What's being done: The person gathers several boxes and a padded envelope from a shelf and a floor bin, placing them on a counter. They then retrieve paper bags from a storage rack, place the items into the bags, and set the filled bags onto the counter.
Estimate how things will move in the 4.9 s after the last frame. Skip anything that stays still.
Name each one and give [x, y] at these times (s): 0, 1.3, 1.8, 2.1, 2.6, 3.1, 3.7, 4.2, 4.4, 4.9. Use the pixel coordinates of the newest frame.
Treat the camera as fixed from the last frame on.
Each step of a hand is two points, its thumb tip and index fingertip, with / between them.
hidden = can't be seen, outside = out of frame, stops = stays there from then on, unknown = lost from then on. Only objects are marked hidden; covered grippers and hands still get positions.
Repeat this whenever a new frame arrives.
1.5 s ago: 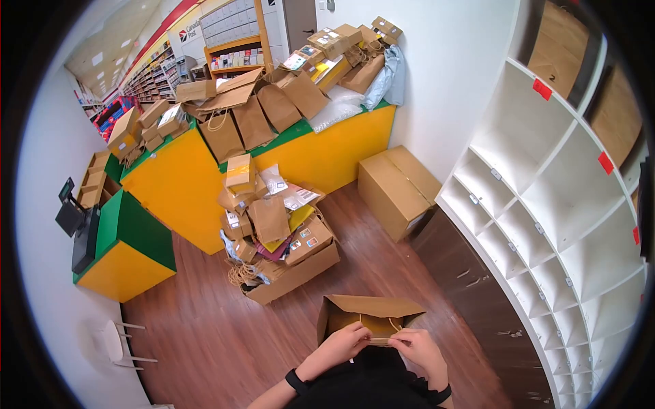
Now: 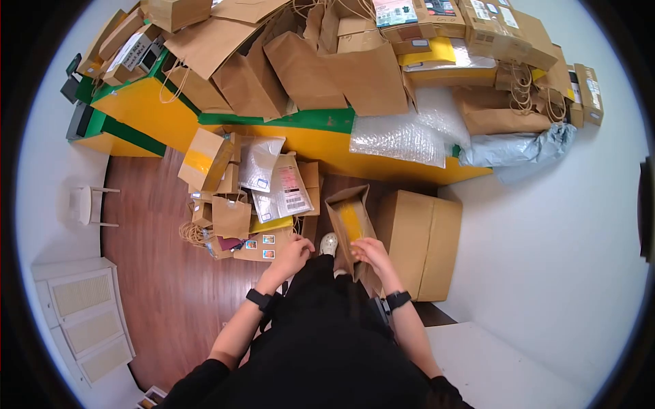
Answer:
small brown paper bag with a yellow-taped box: [350, 225] [315, 294] hidden hidden hidden hidden hidden hidden hidden hidden
left hand: [308, 252]/[312, 251] [279, 380]/[288, 379] outside outside outside outside outside outside stops
right hand: [356, 241]/[355, 244] [260, 271]/[266, 270] [203, 404]/[206, 400] outside outside outside outside outside outside outside

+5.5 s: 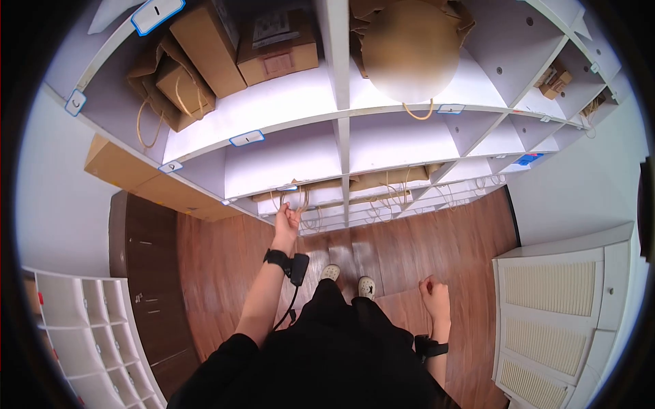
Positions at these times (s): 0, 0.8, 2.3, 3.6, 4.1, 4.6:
large brown paper bag with a labelled box: [292, 192] [286, 238] [280, 302] outside outside outside
brown paper bag with a shiny yellow-taped parcel: [391, 179] [391, 179] [385, 179] outside outside outside
left hand: [286, 203]/[287, 204] [286, 286]/[291, 288] [252, 330]/[265, 330] outside outside outside
right hand: [423, 282]/[426, 286] [400, 277]/[404, 276] [384, 197]/[391, 184] outside outside outside

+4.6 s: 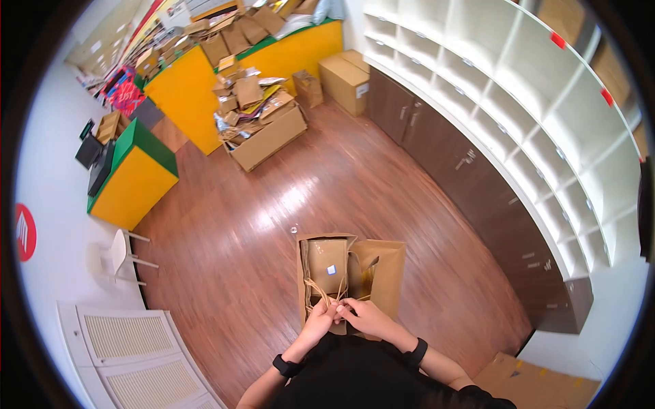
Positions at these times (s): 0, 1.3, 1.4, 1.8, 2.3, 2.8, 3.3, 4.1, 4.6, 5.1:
large brown paper bag with a labelled box: [326, 274] [229, 120] [228, 112] [227, 82] [236, 67] [252, 64] [268, 42] [270, 48] [269, 53] [271, 58]
brown paper bag with a shiny yellow-taped parcel: [376, 276] [321, 122] [325, 117] [319, 101] [312, 100] [304, 95] [312, 89] stops
left hand: [337, 302]/[340, 307] [226, 137]/[228, 139] [225, 128]/[228, 129] [221, 94]/[223, 94] [228, 72]/[228, 72] [246, 63]/[247, 63] [263, 46]/[263, 46] [267, 61]/[272, 63] [260, 65]/[264, 65] [253, 65]/[257, 66]
right hand: [341, 309]/[341, 308] [299, 93]/[306, 94] [306, 88]/[312, 90] [305, 78]/[307, 80] [305, 77]/[306, 79] [298, 78]/[300, 80] [288, 52]/[294, 58] [298, 55]/[298, 57] [300, 63]/[300, 65] [291, 60]/[298, 64]

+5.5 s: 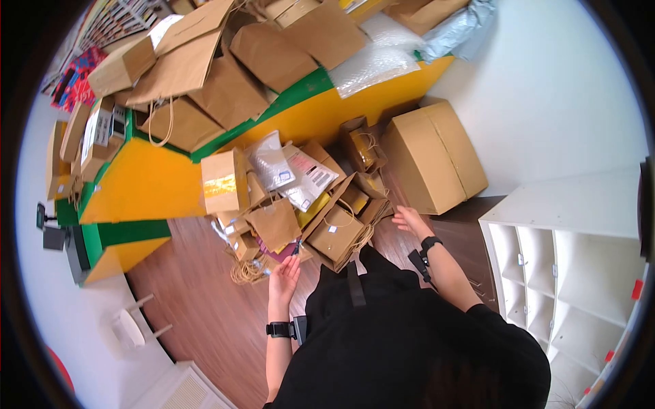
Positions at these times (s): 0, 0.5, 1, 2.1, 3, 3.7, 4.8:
large brown paper bag with a labelled box: [344, 222] [352, 222] [367, 218] [351, 138] [382, 148] [382, 148] [380, 124]
left hand: [283, 263]/[290, 256] [321, 234]/[313, 225] [330, 225]/[326, 229] [336, 157]/[329, 171] [366, 255]/[364, 255] [354, 261]/[351, 263] [379, 242]/[383, 243]
right hand: [398, 206]/[399, 210] [427, 287]/[420, 289] [422, 316]/[414, 316] [420, 318]/[416, 320] [419, 346]/[413, 345] [420, 356]/[416, 354] [417, 137]/[421, 135]

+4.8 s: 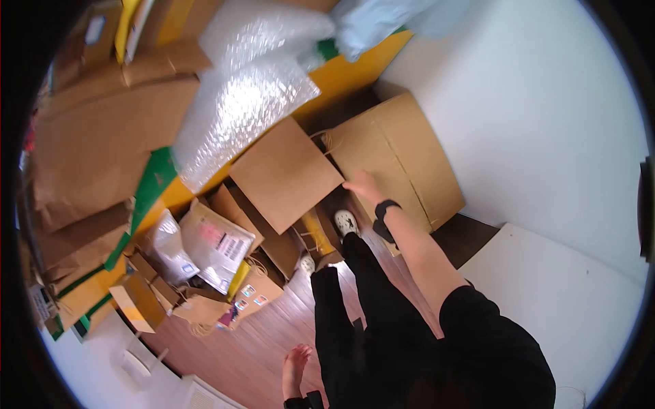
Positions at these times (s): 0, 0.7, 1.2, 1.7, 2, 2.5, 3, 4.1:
large brown paper bag with a labelled box: [287, 174] [287, 211] [318, 255] [308, 230] [269, 195] [265, 186] [282, 176] [282, 176]
left hand: [293, 348]/[300, 345] [265, 264]/[263, 264] [296, 291]/[297, 292] [265, 267]/[267, 267] [248, 254]/[243, 248] [305, 316]/[306, 312] [284, 355]/[285, 351] outside
right hand: [346, 187]/[355, 176] [282, 269]/[279, 267] [311, 265]/[315, 254] [307, 220]/[315, 221] [266, 184]/[269, 183] [249, 192]/[248, 179] [347, 275]/[351, 271] [339, 314]/[346, 311]

